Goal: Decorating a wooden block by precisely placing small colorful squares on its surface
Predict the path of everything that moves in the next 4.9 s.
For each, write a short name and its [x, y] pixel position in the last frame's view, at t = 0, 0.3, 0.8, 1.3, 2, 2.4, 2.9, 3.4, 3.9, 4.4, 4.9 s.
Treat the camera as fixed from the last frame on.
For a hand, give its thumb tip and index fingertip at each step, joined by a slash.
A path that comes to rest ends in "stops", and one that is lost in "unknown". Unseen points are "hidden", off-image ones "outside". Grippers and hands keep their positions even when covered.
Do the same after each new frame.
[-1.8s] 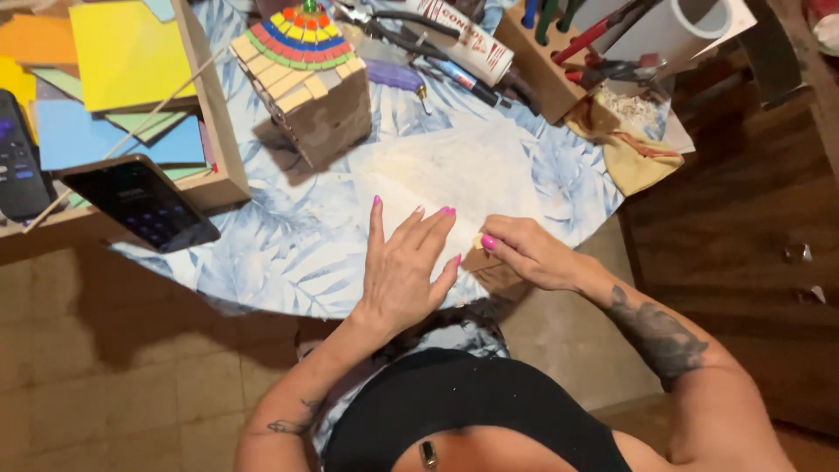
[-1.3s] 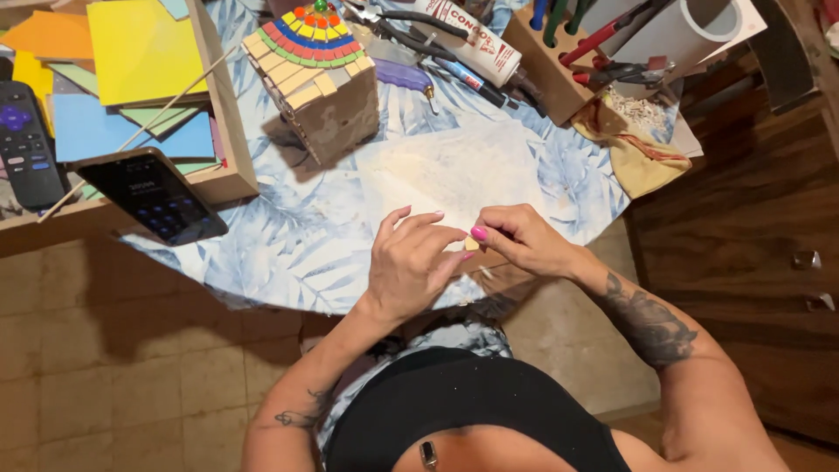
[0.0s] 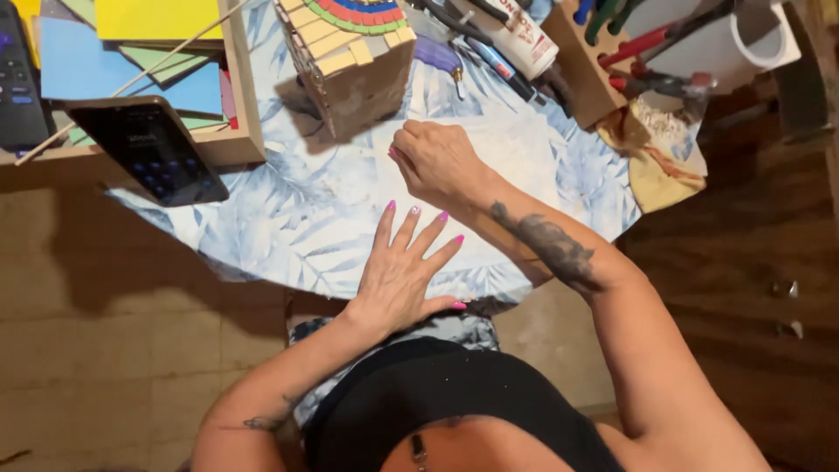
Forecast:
small cream-yellow square tile: hidden hidden hidden [487, 232] [479, 230] hidden hidden hidden [413, 147] [409, 158] [402, 128]
left hand: [461, 307]/[459, 241] [462, 312]/[458, 240] [462, 311]/[457, 240] [484, 251]/[498, 203] [480, 242]/[477, 218] [460, 296]/[459, 240] [462, 301]/[459, 240] [441, 156]/[445, 142] [417, 156]/[424, 146] [395, 190]/[417, 151] [388, 175]/[404, 128]
right hand: [395, 156]/[405, 152] [485, 242]/[492, 239] [431, 191]/[441, 190] [493, 226]/[490, 242] [481, 221]/[487, 246] [503, 244]/[513, 247] [475, 230]/[483, 225] [444, 167]/[449, 164] [417, 156]/[416, 135] [414, 169]/[414, 142] [410, 133]/[409, 114]

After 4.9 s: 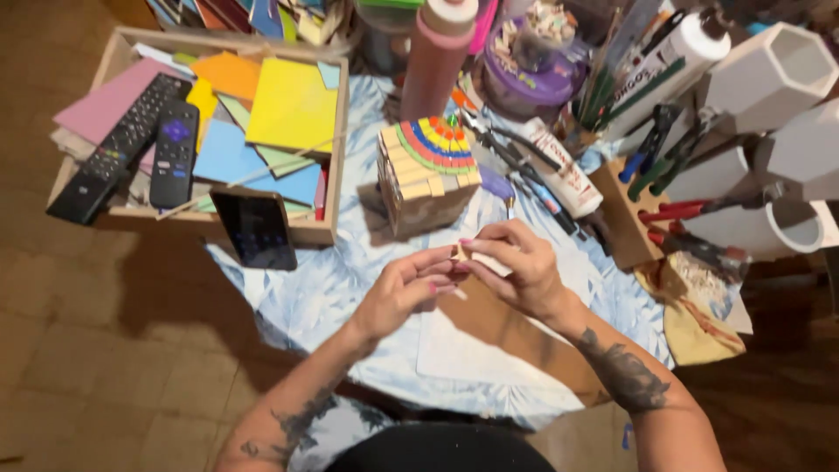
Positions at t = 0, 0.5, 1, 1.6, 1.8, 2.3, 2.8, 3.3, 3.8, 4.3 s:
small cream-yellow square tile: [459, 253] [450, 175] [447, 173] [434, 175] [433, 176] hidden hidden hidden hidden hidden
left hand: [439, 289]/[460, 250] [425, 277]/[453, 260] [421, 280]/[446, 262] [420, 283]/[446, 265] [420, 285]/[448, 266] [432, 276]/[450, 271] [465, 294]/[459, 317] [468, 344]/[468, 349] [487, 439]/[495, 368] [482, 452]/[495, 367]
right hand: [465, 259]/[467, 245] [448, 181]/[451, 166] [446, 184]/[449, 156] [432, 197]/[438, 165] [431, 191]/[436, 168] [476, 227]/[476, 231] [498, 308]/[495, 296] [494, 328]/[498, 348] [474, 302]/[485, 307] [529, 378]/[538, 378]

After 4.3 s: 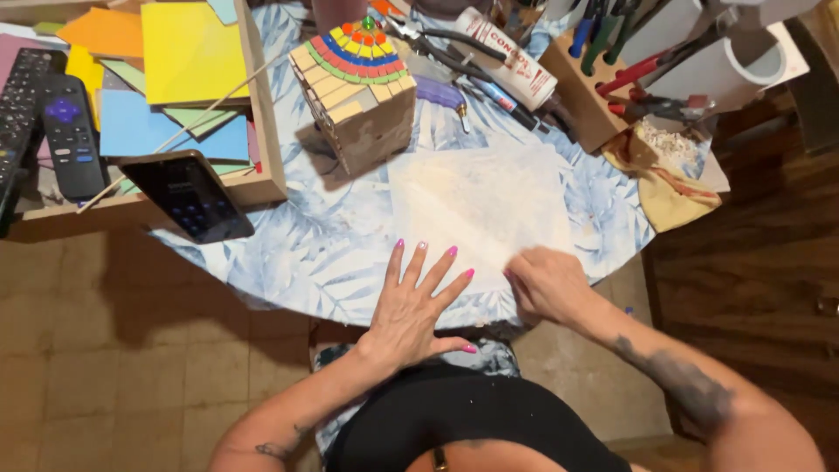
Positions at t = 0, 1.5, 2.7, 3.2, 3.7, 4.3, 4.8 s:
small cream-yellow square tile: hidden [498, 252] [477, 259] hidden hidden hidden [484, 259]
left hand: [475, 355]/[471, 274] [475, 290]/[471, 236] [476, 274]/[478, 252] [470, 336]/[464, 272] [469, 346]/[463, 271] [471, 346]/[466, 271] [476, 280]/[490, 241]
right hand: [510, 278]/[519, 276] [506, 248]/[501, 270] [482, 250]/[485, 271] [474, 254]/[481, 248] [513, 279]/[517, 272] [515, 277]/[518, 269] [489, 253]/[487, 265]

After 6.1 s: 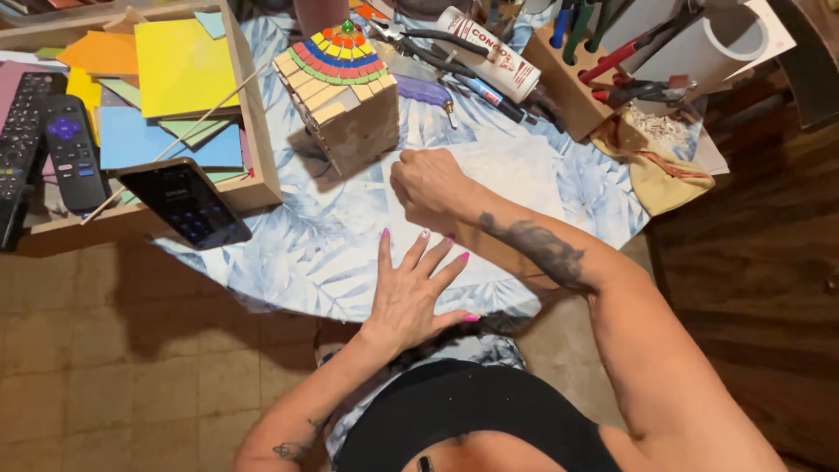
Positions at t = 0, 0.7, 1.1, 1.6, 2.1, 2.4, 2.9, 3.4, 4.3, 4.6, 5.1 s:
small cream-yellow square tile: hidden hidden hidden [478, 250] hidden hidden hidden hidden [453, 239] [448, 236] [389, 169]
left hand: [474, 318]/[465, 260] [476, 325]/[463, 259] [479, 278]/[475, 230] [472, 257]/[472, 242] [461, 297]/[452, 246] [458, 319]/[448, 254] [462, 330]/[447, 254] [463, 331]/[449, 254] [447, 255]/[452, 219] [445, 253]/[452, 220] [387, 188]/[402, 176]
right hand: [394, 186]/[406, 184] [406, 195]/[418, 195] [513, 252]/[523, 255] [484, 237]/[492, 255] [472, 240]/[483, 250] [479, 245]/[488, 241] [502, 272]/[503, 261] [450, 224]/[457, 220] [455, 248]/[453, 253] [451, 235]/[453, 244] [388, 171]/[384, 159]

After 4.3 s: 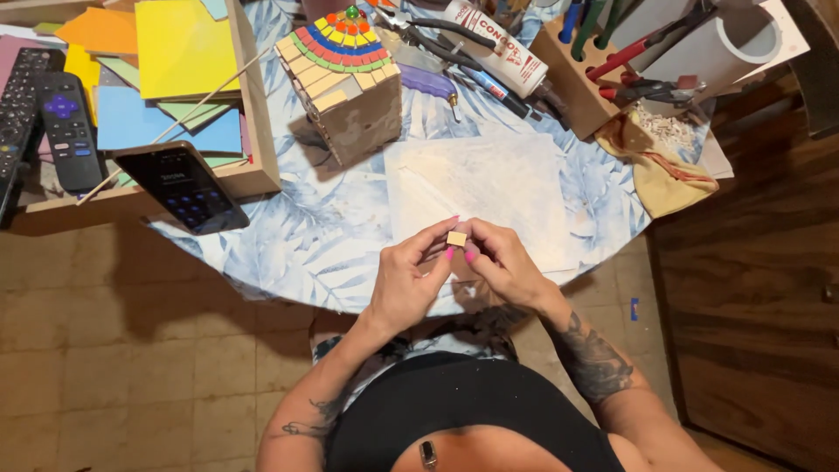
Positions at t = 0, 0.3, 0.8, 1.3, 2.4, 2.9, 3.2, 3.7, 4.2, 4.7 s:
small cream-yellow square tile: [456, 239] [452, 235] [396, 165] [382, 168] [361, 91] [335, 75] [330, 71] [337, 117] [344, 169] hidden
left hand: [450, 254]/[457, 218] [448, 252]/[456, 219] [392, 184]/[408, 173] [378, 164]/[395, 167] [364, 183]/[363, 141] [365, 185]/[372, 154] [358, 186]/[370, 157] [362, 196]/[369, 172] [332, 186]/[351, 182] [401, 214]/[413, 233]
right hand: [459, 248]/[456, 252] [455, 234]/[457, 243] [394, 167]/[391, 155] [378, 170]/[375, 152] [367, 101]/[357, 76] [337, 82]/[335, 61] [337, 84]/[330, 55] [312, 97]/[315, 80] [361, 159]/[362, 155] [418, 216]/[427, 232]

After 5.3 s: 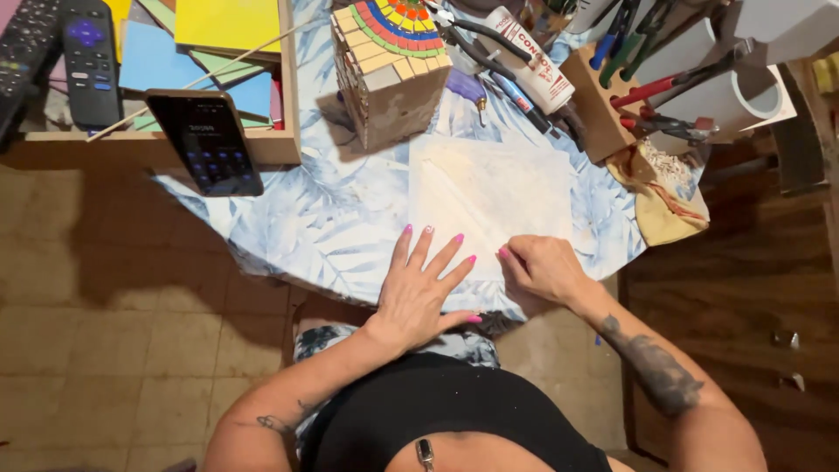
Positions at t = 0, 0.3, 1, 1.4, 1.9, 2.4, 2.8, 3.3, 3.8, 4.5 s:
left hand: [480, 319]/[472, 261] [476, 321]/[472, 260] [477, 332]/[473, 264] [479, 331]/[474, 258] [484, 327]/[474, 258] [492, 275]/[486, 241] [498, 255]/[488, 221] [489, 263]/[491, 228] [493, 275]/[495, 237] [481, 335]/[483, 256]
right hand: [502, 252]/[515, 260] [428, 168]/[446, 174] [420, 166]/[436, 170] [486, 247]/[499, 253] [519, 280]/[524, 281] [510, 236]/[501, 261] [499, 231]/[479, 238] [501, 239]/[490, 256] [491, 254]/[488, 267] [425, 163]/[437, 165]

